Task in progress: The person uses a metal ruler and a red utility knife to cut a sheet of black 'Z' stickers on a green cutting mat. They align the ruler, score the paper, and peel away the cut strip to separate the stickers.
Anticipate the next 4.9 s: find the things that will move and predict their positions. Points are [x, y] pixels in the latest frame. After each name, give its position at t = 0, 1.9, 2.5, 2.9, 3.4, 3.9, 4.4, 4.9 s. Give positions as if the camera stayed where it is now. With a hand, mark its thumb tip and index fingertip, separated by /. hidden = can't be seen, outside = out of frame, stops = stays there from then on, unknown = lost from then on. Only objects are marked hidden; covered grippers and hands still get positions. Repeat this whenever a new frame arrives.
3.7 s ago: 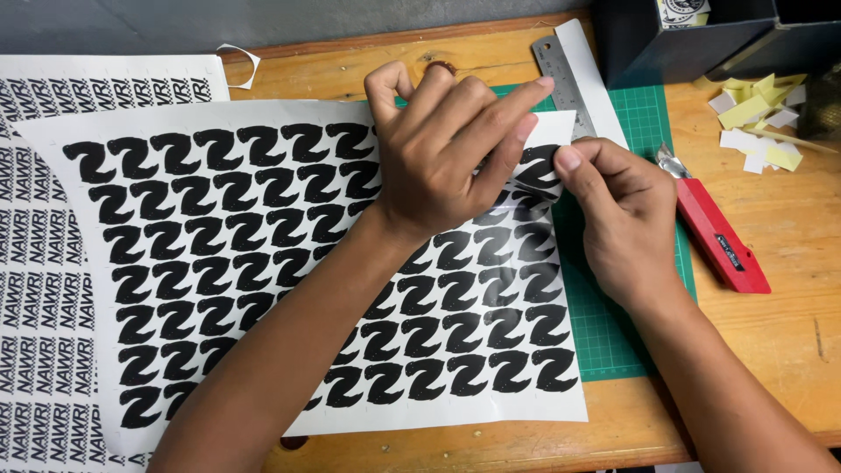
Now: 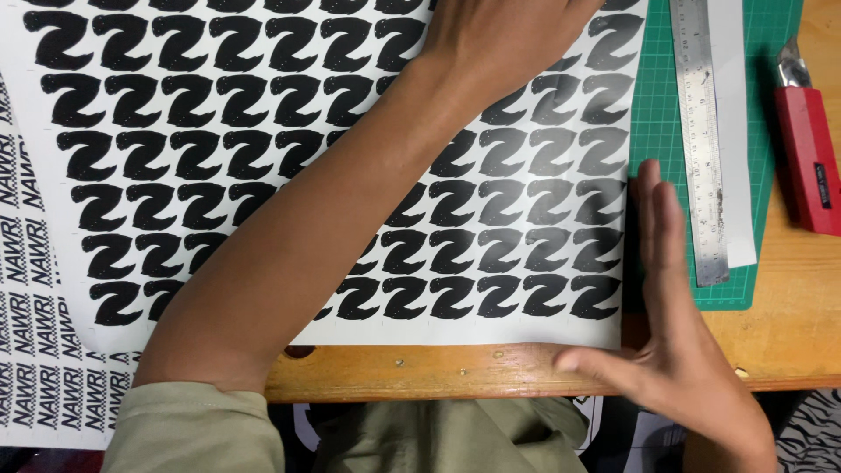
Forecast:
sheet of black Z stickers: hidden [352, 148] [354, 148] [338, 145] [336, 152] [344, 142] stops
right hand: [556, 351]/[667, 181] [620, 68]/[698, 25] [672, 36]/[715, 32] [622, 70]/outside [636, 77]/outside [638, 79]/outside [781, 93]/[807, 83] [692, 131]/[762, 45]

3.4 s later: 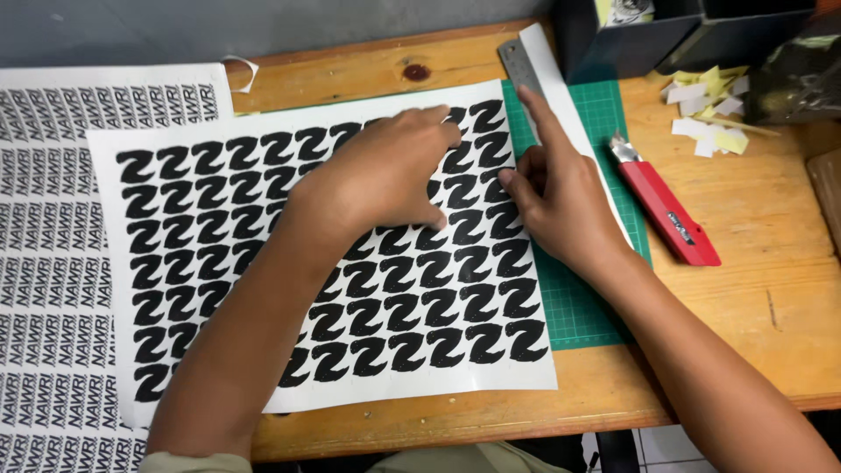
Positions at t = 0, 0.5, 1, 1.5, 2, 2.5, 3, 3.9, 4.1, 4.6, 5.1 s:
sheet of black Z stickers: [322, 250] [328, 244] [324, 242] [328, 243] [336, 240] stops
metal ruler: [539, 112] [539, 112] [539, 112] [539, 112] [565, 185] [567, 178] [469, 218] [488, 219] [492, 218] stops
left hand: [438, 225]/[449, 154] [453, 245]/[454, 156] [474, 295]/[454, 204] [493, 292]/[466, 194] [496, 293]/[470, 198] [495, 294]/[469, 198] [465, 259]/[446, 183] [485, 199]/[461, 114] [490, 197]/[467, 113] [500, 211]/[486, 113] [500, 213]/[480, 113]
right hand: [506, 176]/[520, 85] [509, 176]/[529, 84] [613, 173]/[636, 164] [571, 205]/[596, 144] [575, 206]/[599, 149] [562, 185]/[571, 170] [485, 229]/[491, 233] [506, 228]/[501, 242] [506, 228]/[504, 244] [502, 226]/[515, 246] [506, 224]/[513, 241]

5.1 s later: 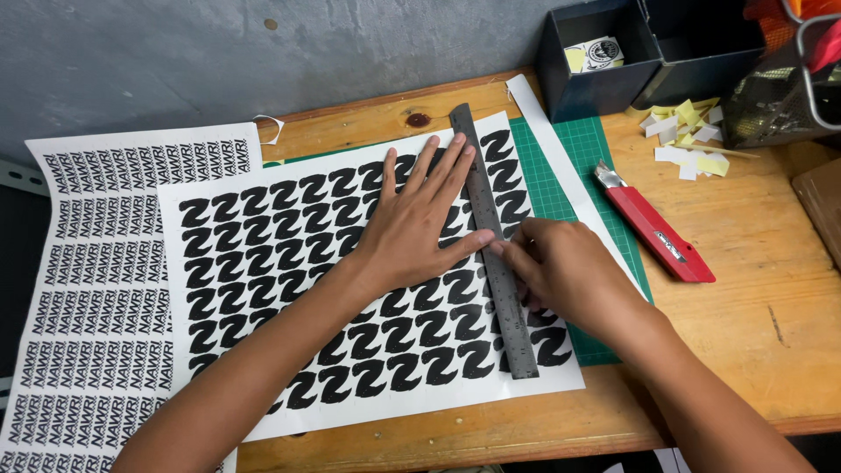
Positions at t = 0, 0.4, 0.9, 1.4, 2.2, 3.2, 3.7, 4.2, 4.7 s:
metal ruler: [490, 238] [495, 245] [495, 256] [493, 257] [494, 255] [490, 251] stops
right hand: [503, 248]/[511, 264] [516, 270]/[507, 221] [526, 377]/[525, 311] [523, 378]/[523, 314] [521, 379]/[522, 312] [514, 401]/[552, 374] [510, 396]/[543, 382] [511, 397]/[533, 384] [512, 393]/[536, 388]

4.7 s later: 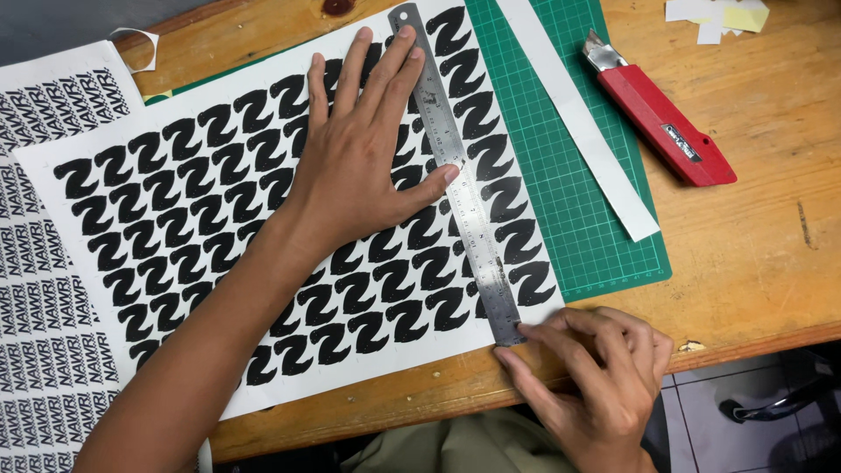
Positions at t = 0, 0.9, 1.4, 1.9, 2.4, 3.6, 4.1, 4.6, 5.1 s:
left hand: [459, 167]/[420, 50] [456, 167]/[418, 45] [457, 167]/[419, 48] [458, 169]/[420, 49] [458, 168]/[420, 50] [458, 167]/[420, 50] [456, 165]/[403, 47] [453, 165]/[388, 32] [452, 163]/[391, 34]

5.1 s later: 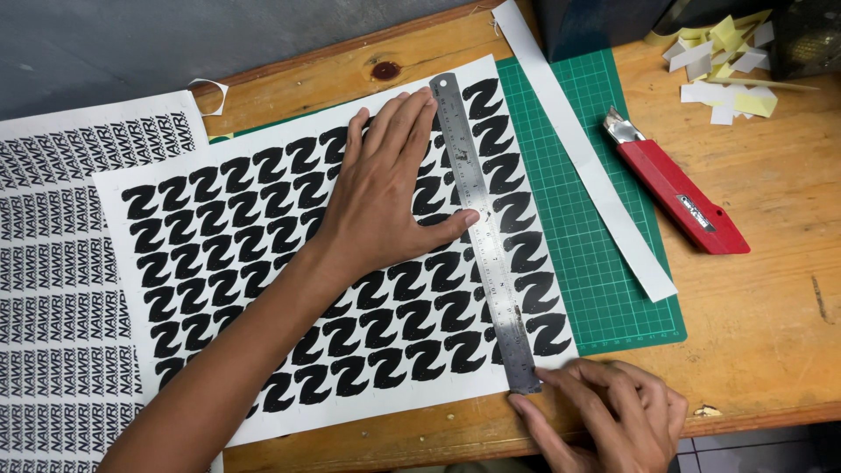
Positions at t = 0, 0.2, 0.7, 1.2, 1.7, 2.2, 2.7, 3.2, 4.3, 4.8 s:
left hand: [478, 213]/[433, 100] [478, 213]/[435, 101] [479, 221]/[447, 117] [493, 239]/[447, 114] [491, 239]/[449, 114] [491, 239]/[448, 112] [490, 239]/[448, 113] [494, 240]/[450, 113] stops
right hand: [514, 380]/[543, 366] [513, 381]/[543, 368] [513, 389]/[541, 372] [514, 393]/[543, 371] [517, 389]/[543, 373] [519, 388]/[545, 372] [518, 388]/[544, 374] [559, 373]/[563, 348] [469, 58]/[457, 64] [469, 69]/[455, 70]

